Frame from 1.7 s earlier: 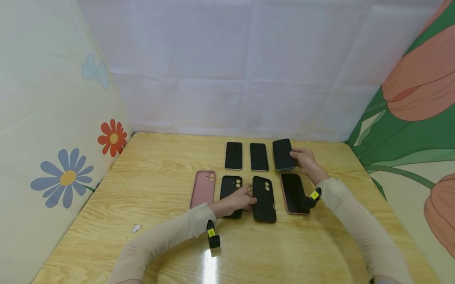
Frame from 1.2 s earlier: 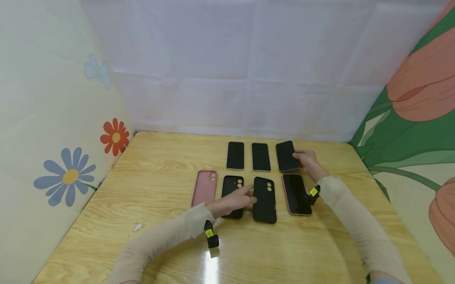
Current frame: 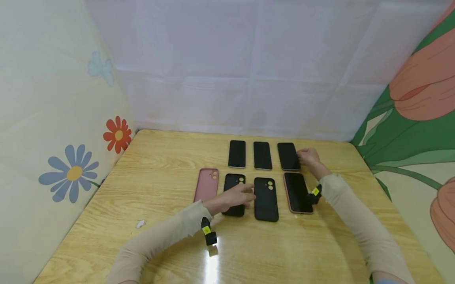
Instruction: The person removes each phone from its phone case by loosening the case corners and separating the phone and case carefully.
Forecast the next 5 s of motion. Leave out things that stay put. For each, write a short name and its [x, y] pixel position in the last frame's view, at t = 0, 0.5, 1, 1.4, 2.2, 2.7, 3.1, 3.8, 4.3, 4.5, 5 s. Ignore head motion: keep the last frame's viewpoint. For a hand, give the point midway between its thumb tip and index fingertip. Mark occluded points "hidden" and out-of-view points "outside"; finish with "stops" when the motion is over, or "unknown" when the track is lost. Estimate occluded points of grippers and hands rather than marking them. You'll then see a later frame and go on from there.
black smartphone: [298, 192] [298, 192] [298, 192] [298, 192] [298, 192] [298, 194] [298, 194] [288, 191] [269, 193] [266, 193] [258, 192]
pink phone case: [298, 194] [298, 194] [298, 194] [298, 194] [298, 194] [298, 195] [298, 195] [288, 192] [268, 194] [265, 194] [258, 193]
left hand: [257, 192] [255, 191] [255, 194] [257, 194] [257, 195] [258, 195] [257, 195] [260, 193] [267, 191] [264, 187] [256, 188]
right hand: [302, 154] [299, 153] [296, 158] [295, 163] [297, 179] [293, 186] [293, 180] [284, 177] [265, 181] [260, 178] [265, 169]

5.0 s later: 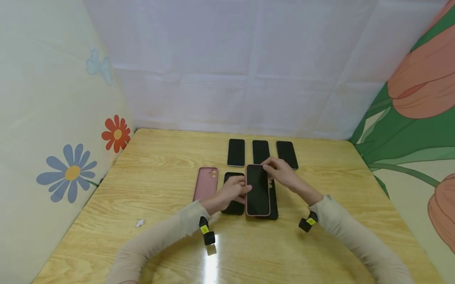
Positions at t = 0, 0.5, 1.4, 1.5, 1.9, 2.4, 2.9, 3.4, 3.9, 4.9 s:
black smartphone: [257, 190] [252, 191] [249, 191] [248, 189] [247, 185] [245, 181] [242, 173] [243, 171] [240, 172] [238, 172]
pink phone case: [257, 192] [252, 193] [249, 193] [248, 190] [247, 187] [245, 182] [242, 175] [243, 173] [240, 173] [238, 174]
left hand: [256, 187] [251, 185] [247, 185] [247, 185] [245, 181] [242, 177] [239, 170] [238, 169] [236, 172] [232, 171]
right hand: [265, 167] [265, 171] [264, 171] [263, 169] [260, 169] [257, 176] [255, 187] [256, 189] [254, 187] [254, 185]

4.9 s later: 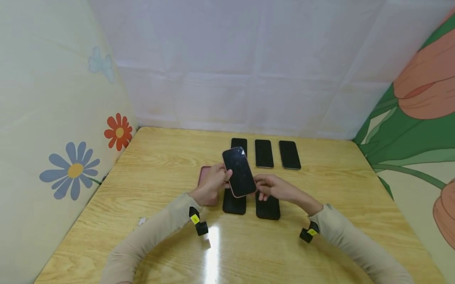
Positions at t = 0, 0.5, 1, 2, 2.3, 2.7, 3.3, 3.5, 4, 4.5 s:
black smartphone: [240, 172] [241, 174] [242, 175] [244, 177] stops
left hand: [234, 170] [236, 172] [237, 173] [240, 175] stops
right hand: [256, 185] [259, 184] [259, 180] [257, 174] [256, 174] [255, 175] [256, 177] [256, 176] [252, 180] [253, 180]

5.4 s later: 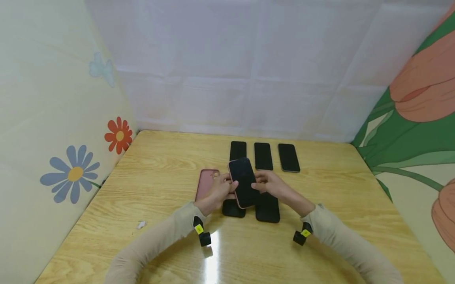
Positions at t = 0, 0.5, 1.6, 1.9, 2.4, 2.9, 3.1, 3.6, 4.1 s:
black smartphone: [245, 182] [246, 182] [256, 179] [263, 175] [275, 168] [287, 163] [292, 159] [303, 159] [310, 156]
pink phone case: [242, 184] [243, 185] [247, 192] [249, 192] [257, 192] [259, 194] [260, 195] [261, 197] [266, 199]
left hand: [240, 181] [241, 180] [246, 184] [249, 188] [254, 188] [253, 188] [254, 188] [256, 189] [261, 192]
right hand: [253, 181] [256, 179] [267, 175] [274, 170] [285, 165] [298, 162] [303, 159] [315, 159] [324, 156]

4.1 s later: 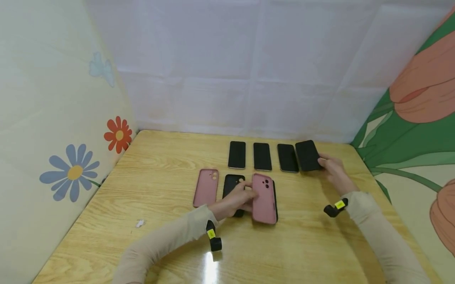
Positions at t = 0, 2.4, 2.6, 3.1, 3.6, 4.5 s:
pink phone case: [264, 199] [270, 207] [272, 205] [275, 203] [286, 203] [295, 200]
left hand: [259, 191] [267, 202] [266, 201] [272, 197] [283, 198] [294, 197]
right hand: [323, 157] [329, 157] [324, 154] [314, 155] stops

